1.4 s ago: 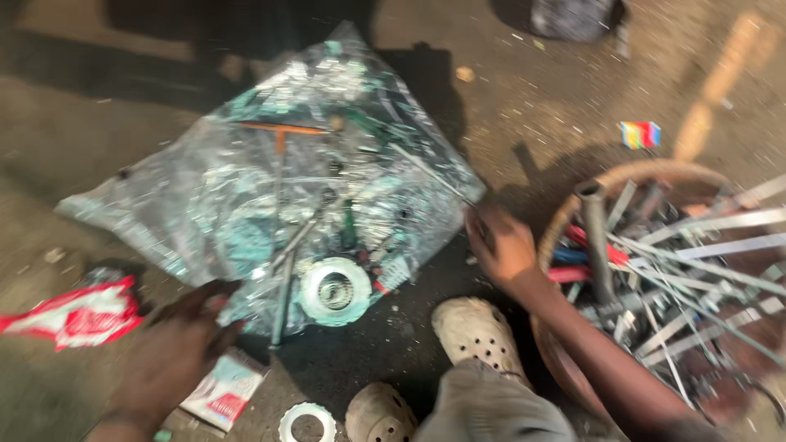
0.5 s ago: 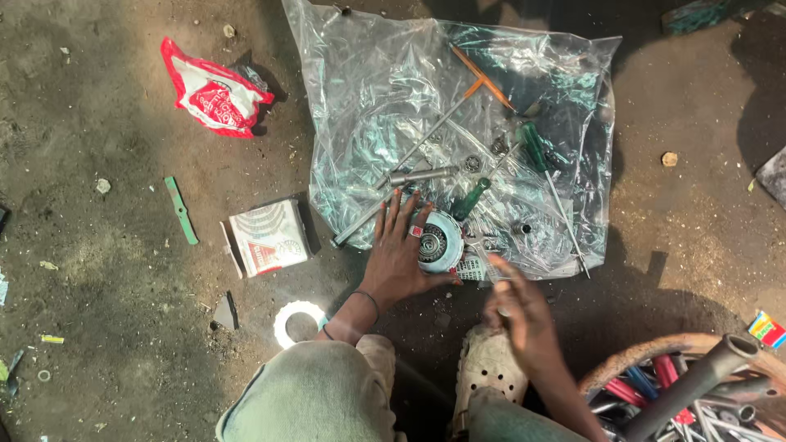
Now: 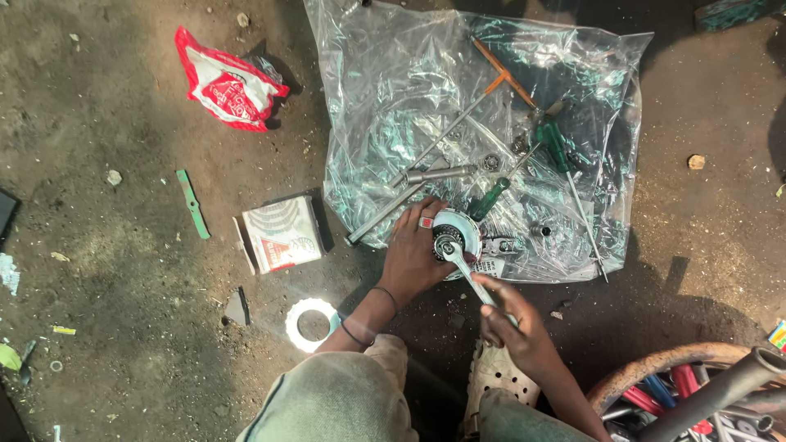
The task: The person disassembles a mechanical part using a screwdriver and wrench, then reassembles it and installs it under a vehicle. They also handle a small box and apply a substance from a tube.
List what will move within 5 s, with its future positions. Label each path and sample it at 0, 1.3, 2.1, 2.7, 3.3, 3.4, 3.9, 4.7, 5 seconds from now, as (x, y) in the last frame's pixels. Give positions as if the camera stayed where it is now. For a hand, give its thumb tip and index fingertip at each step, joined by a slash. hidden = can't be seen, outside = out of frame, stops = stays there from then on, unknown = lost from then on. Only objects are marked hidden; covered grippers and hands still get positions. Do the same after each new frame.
round metal clutch assembly: (452, 238) (423, 247) (421, 176) (375, 161) (339, 168) (340, 166) (371, 213) (501, 335) (509, 325)
silver open-ended wrench: (474, 280) (455, 253) (444, 182) (403, 165) (368, 166) (367, 164) (441, 231) (578, 296) (642, 326)
dark-handled pliers: (496, 246) (496, 246) (496, 246) (496, 246) (496, 246) (496, 246) (496, 246) (520, 235) (561, 204)
left hand: (466, 262)/(445, 203) (437, 282)/(422, 230) (432, 192)/(413, 138) (387, 166)/(365, 123) (351, 164)/(326, 132) (353, 162)/(327, 130) (389, 235)/(374, 170) (506, 337)/(505, 329) (535, 306)/(504, 300)
right hand: (485, 308)/(475, 283) (526, 214)/(507, 225) (501, 126)/(487, 141) (438, 107)/(430, 112) (386, 101)/(384, 111) (389, 95)/(383, 110) (454, 216)/(455, 214) (622, 282)/(610, 267) (627, 333)/(615, 324)

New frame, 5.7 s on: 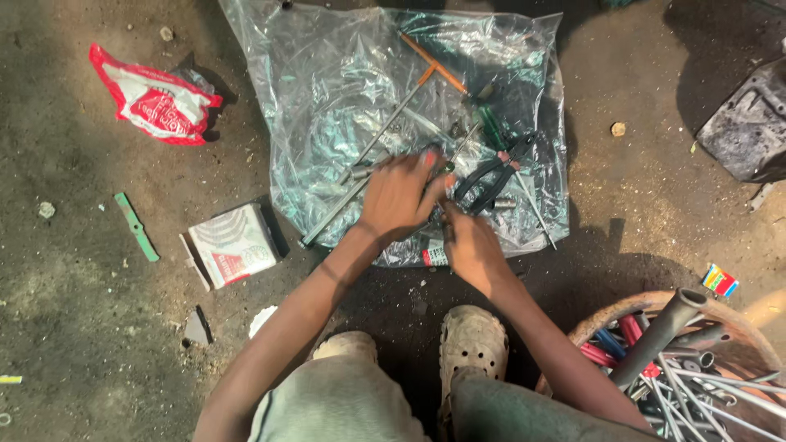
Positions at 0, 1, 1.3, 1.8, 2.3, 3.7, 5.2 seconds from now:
round metal clutch assembly: (424, 196) (394, 129) (388, 113) (387, 128) (400, 82) (462, 92) (453, 130)
silver open-ended wrench: (447, 211) (416, 122) (411, 109) (411, 112) (426, 89) (486, 131) (494, 141)
left hand: (449, 182)/(431, 165) (398, 141)/(399, 124) (387, 123)/(387, 108) (388, 133)/(388, 121) (400, 94)/(401, 74) (475, 80)/(451, 59) (440, 131)/(426, 93)
right hand: (453, 235)/(442, 206) (429, 156)/(415, 107) (420, 131)/(407, 92) (424, 138)/(409, 94) (430, 106)/(426, 70) (485, 137)/(479, 136) (502, 148)/(498, 133)

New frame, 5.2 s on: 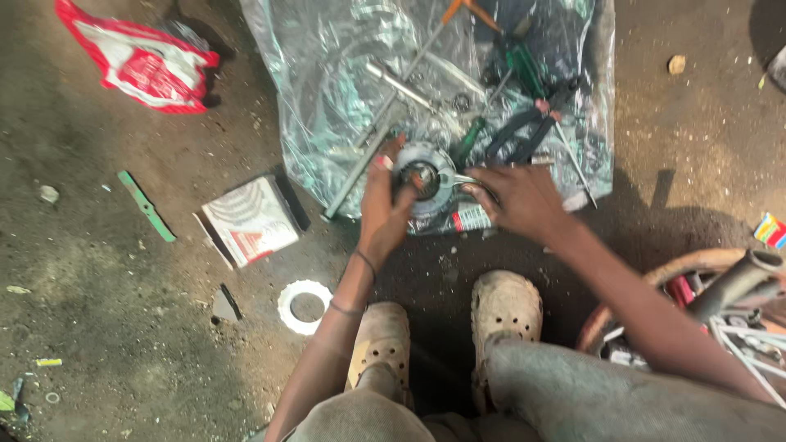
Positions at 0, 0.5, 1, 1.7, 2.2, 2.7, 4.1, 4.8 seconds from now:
round metal clutch assembly: (422, 178) (446, 171) (447, 175) (450, 183) (444, 173) (445, 177) (455, 180) (446, 178)
silver open-ended wrench: (467, 180) (474, 197) (468, 200) (468, 174) (426, 190) (457, 209) (472, 210) (485, 180)
left hand: (409, 181)/(394, 140) (467, 183)/(422, 136) (467, 187)/(422, 143) (471, 197)/(432, 146) (459, 193)/(431, 149) (471, 188)/(425, 142) (482, 189)/(434, 149) (474, 186)/(426, 143)
right hand: (474, 190)/(471, 170) (478, 213)/(472, 189) (466, 205)/(466, 178) (457, 120)/(478, 121) (333, 197)/(337, 192) (431, 258)/(439, 256) (451, 264)/(463, 266) (364, 239)/(388, 235)

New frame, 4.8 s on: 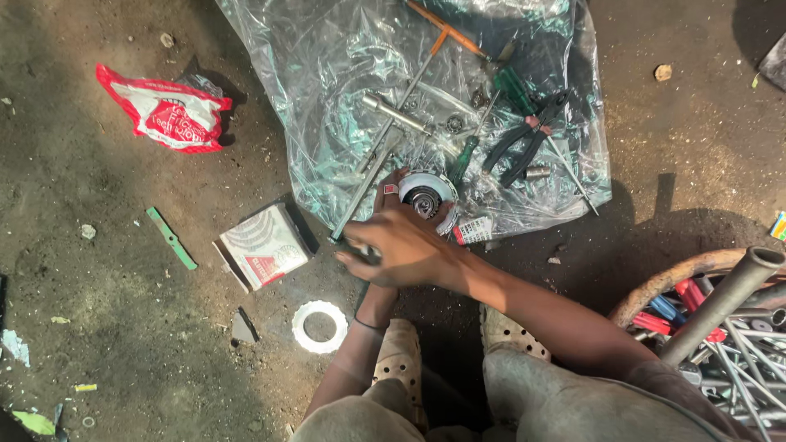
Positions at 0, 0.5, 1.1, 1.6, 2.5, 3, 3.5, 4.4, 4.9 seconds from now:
round metal clutch assembly: (425, 200) (427, 207) (442, 225) (437, 218) (432, 212) (458, 187) (480, 189) (494, 155) (488, 165)
silver open-ended wrench: (459, 197) (465, 178) (395, 156) (558, 181) (552, 145) stops
left hand: (452, 206)/(403, 169) (448, 207)/(403, 177) (464, 230)/(425, 191) (443, 230)/(448, 207) (428, 231)/(399, 190) (486, 210)/(436, 192) (507, 224)/(440, 205) (522, 191)/(466, 192) (519, 196)/(457, 188)
right hand: (348, 261)/(372, 257) (534, 120)/(513, 160) (372, 171)/(390, 165) (563, 159)/(557, 160) (448, 233)/(434, 216) (512, 191)/(507, 180) (527, 199)/(521, 212) (529, 178)/(527, 180) (527, 182)/(533, 175)

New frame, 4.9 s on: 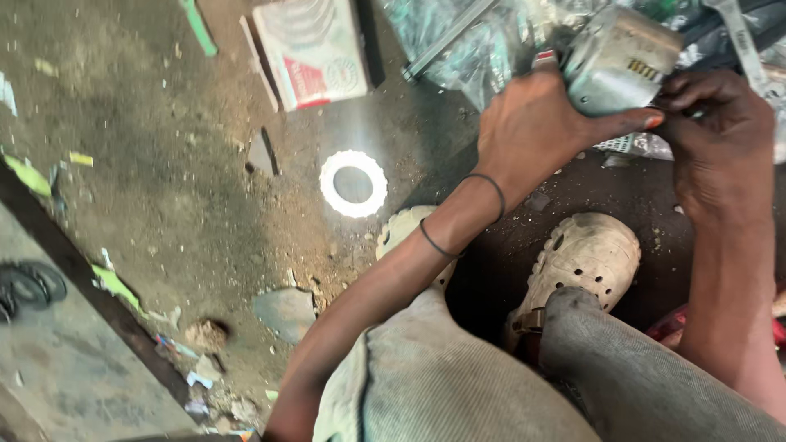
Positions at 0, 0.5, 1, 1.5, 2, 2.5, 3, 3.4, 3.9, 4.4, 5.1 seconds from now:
round metal clutch assembly: (620, 64) (618, 87) (637, 95) (658, 115) (654, 98) (636, 109) (622, 112) (640, 110) (636, 107) (595, 112) (611, 110)
left hand: (654, 131)/(552, 86) (660, 150)/(558, 93) (679, 167)/(606, 73) (726, 142)/(633, 57) (737, 124)/(649, 39) (725, 127)/(647, 40) (693, 139)/(651, 67) (731, 128)/(638, 42) (697, 101)/(674, 105) (631, 90)/(646, 94) (669, 90)/(624, 80)
right hand: (660, 113)/(676, 106) (685, 134)/(690, 116) (663, 144)/(660, 141) (720, 152)/(751, 137) (724, 122)/(723, 120) (713, 150)/(696, 128) (711, 154)/(712, 138) (728, 144)/(752, 143) (713, 129)/(714, 116) (718, 158)/(733, 154) (706, 153)/(727, 149)

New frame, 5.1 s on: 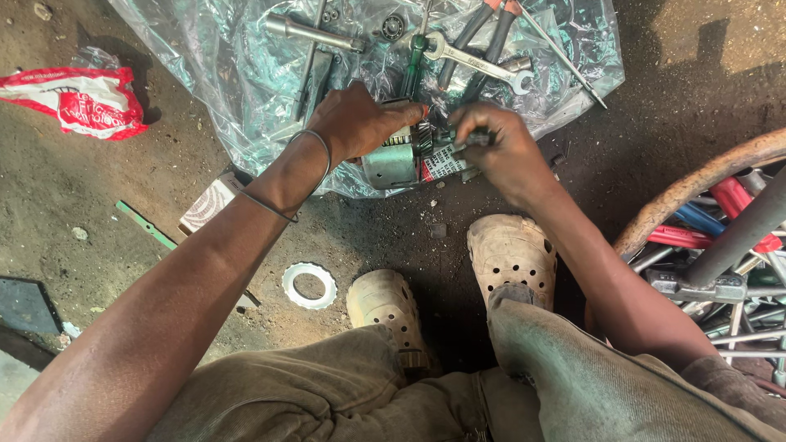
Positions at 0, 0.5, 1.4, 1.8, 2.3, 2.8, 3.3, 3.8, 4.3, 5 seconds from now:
round metal clutch assembly: (394, 147) (396, 147) (394, 152) (395, 156) (397, 162) stops
left hand: (413, 119)/(395, 122) (392, 127)/(420, 115) (443, 134)/(371, 97) (439, 145)/(387, 112) (442, 149)/(385, 98) (441, 144)/(382, 102) (438, 139)/(389, 116) (451, 158)/(385, 126) (446, 153)/(387, 123) (437, 137)/(388, 122)
right hand: (450, 148)/(456, 140) (464, 136)/(450, 124) (458, 160)/(458, 137) (451, 138)/(440, 147) (456, 163)/(456, 145) (466, 137)/(454, 146) (450, 163)/(455, 156) (453, 150)/(447, 174) (458, 159)/(457, 161) (459, 162)/(455, 149)

